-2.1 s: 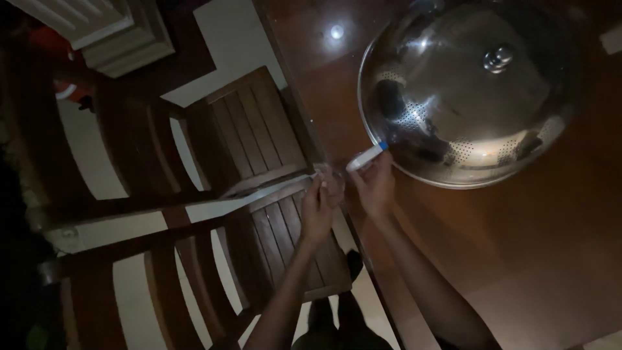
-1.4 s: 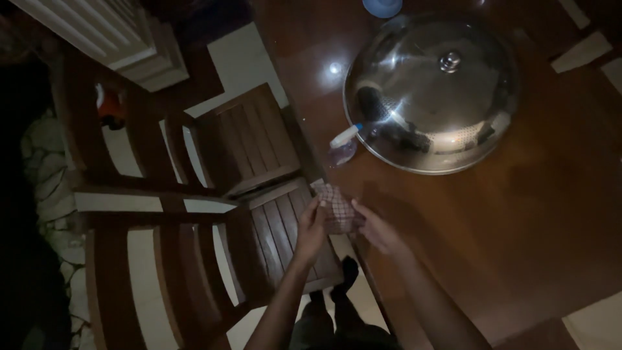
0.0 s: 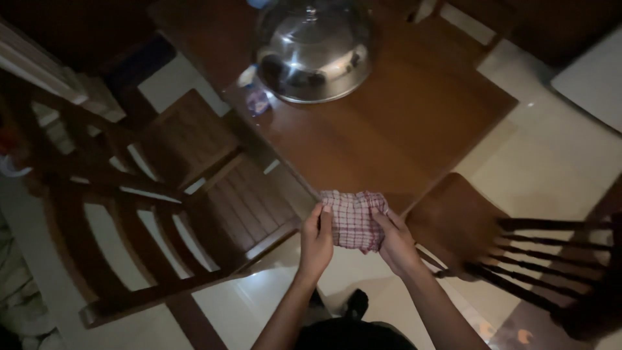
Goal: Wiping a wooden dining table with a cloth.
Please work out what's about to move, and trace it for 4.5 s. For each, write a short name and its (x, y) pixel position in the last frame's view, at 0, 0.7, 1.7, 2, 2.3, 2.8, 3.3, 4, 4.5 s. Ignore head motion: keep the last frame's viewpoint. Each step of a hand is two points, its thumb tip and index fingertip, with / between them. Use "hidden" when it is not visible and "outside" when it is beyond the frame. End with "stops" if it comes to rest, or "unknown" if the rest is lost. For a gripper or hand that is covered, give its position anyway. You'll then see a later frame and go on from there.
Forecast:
red and white checkered cloth: (354, 221) (468, 253) outside outside outside outside outside outside outside
left hand: (328, 206)/(336, 208) (454, 228)/(459, 221) outside outside outside outside outside outside outside
right hand: (376, 211)/(365, 201) (498, 254)/(485, 236) outside outside outside outside outside outside outside

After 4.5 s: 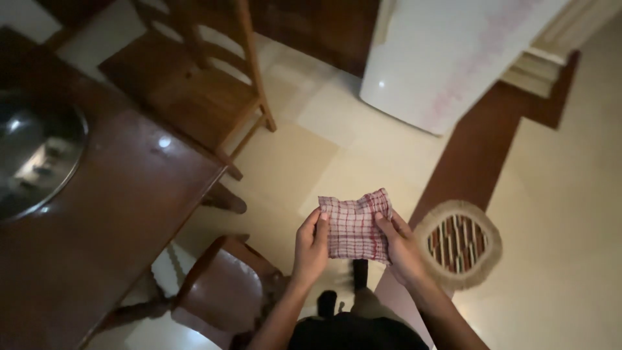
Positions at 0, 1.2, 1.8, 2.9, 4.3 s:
red and white checkered cloth: (356, 227) (358, 130) (280, 83) (178, 56) (152, 79)
left hand: (325, 215)/(334, 208) (330, 130)/(336, 130) (252, 87)/(252, 89) (158, 64)/(165, 68) (139, 87)/(128, 81)
right hand: (379, 215)/(368, 210) (371, 109)/(355, 108) (287, 61)/(274, 66) (178, 40)/(180, 51) (161, 88)/(152, 86)

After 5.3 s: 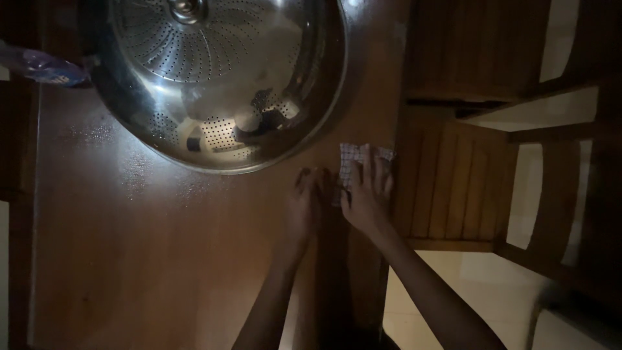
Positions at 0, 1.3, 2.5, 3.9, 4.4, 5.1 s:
red and white checkered cloth: (363, 173) (362, 159) (365, 169) (361, 191) (361, 195) (368, 181)
left hand: (319, 187)/(317, 168) (309, 196)/(313, 178) (309, 204)/(308, 185) (314, 227)/(310, 208) (320, 236)/(310, 215) (311, 247)/(311, 223)
right hand: (345, 190)/(354, 160) (336, 168)/(347, 140) (340, 179)/(354, 148) (337, 203)/(349, 173) (337, 209)/(350, 179) (344, 191)/(358, 162)

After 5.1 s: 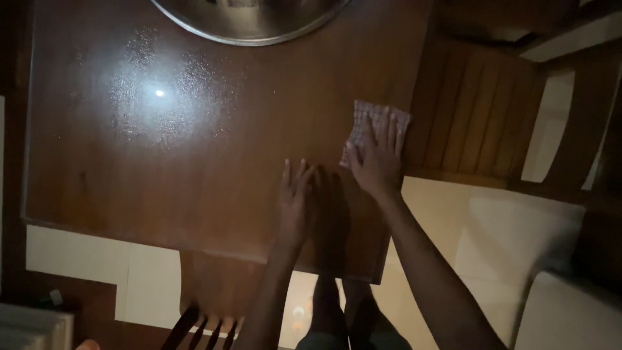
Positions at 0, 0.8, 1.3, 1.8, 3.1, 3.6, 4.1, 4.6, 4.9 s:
red and white checkered cloth: (376, 135) (369, 171) (364, 177) (359, 175) (353, 185) (358, 147) (360, 117) (352, 73) (354, 55)
left hand: (307, 193)/(311, 168) (304, 202)/(308, 179) (306, 212)/(308, 189) (306, 223)/(306, 198) (305, 219)/(302, 197) (312, 182)/(311, 153) (303, 138)/(307, 108) (287, 88)/(292, 65) (282, 76)/(286, 52)
right hand: (349, 143)/(369, 113) (343, 183)/(360, 153) (338, 193)/(351, 162) (332, 190)/(346, 158) (332, 200)/(341, 167) (330, 159)/(348, 126) (331, 126)/(351, 93) (325, 80)/(348, 49) (324, 63)/(348, 30)

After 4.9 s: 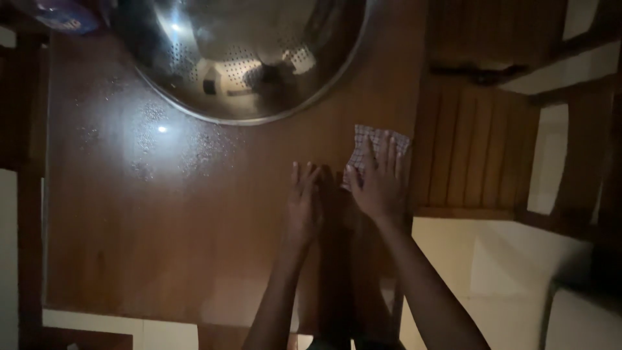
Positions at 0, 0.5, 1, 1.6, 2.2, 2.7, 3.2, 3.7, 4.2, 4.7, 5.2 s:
red and white checkered cloth: (378, 157) (370, 139) (355, 128) (354, 127) (346, 134) (345, 134) (343, 139) (349, 133) (349, 137) (351, 147) (356, 155)
left hand: (314, 188)/(317, 169) (302, 180)/(305, 157) (295, 188)/(295, 156) (291, 190)/(292, 155) (290, 197)/(289, 158) (294, 188)/(289, 163) (288, 184)/(288, 161) (291, 184)/(288, 158) (296, 181)/(292, 157) (301, 191)/(296, 169) (304, 203)/(299, 179)
right hand: (351, 166)/(369, 136) (343, 148)/(362, 117) (328, 137)/(344, 105) (329, 136)/(343, 106) (320, 144)/(334, 113) (318, 146)/(333, 113) (317, 149)/(333, 116) (323, 143)/(339, 111) (322, 148)/(340, 114) (324, 158)/(342, 126) (329, 166)/(347, 135)

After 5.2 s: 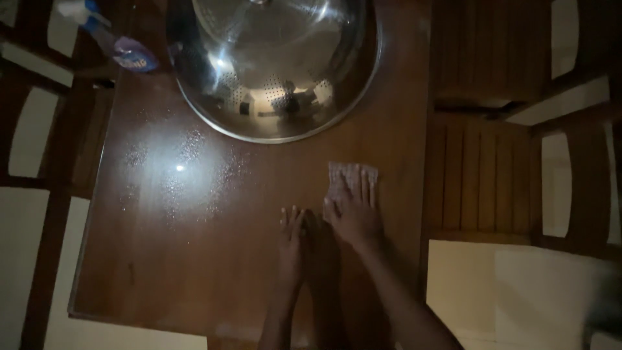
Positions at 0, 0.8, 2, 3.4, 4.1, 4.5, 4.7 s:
red and white checkered cloth: (352, 190) (357, 197) (354, 209) (348, 195) (350, 232) (346, 224) (351, 239)
left hand: (306, 234)/(301, 211) (307, 237)/(304, 213) (303, 253)/(302, 231) (308, 274)/(303, 245) (306, 276)/(303, 255) (309, 278)/(303, 256) (312, 279)/(304, 259)
right hand: (328, 200)/(343, 172) (333, 211)/(345, 183) (333, 224)/(342, 195) (328, 210)/(337, 180) (329, 250)/(336, 219) (324, 241)/(331, 210) (331, 259)/(336, 227)

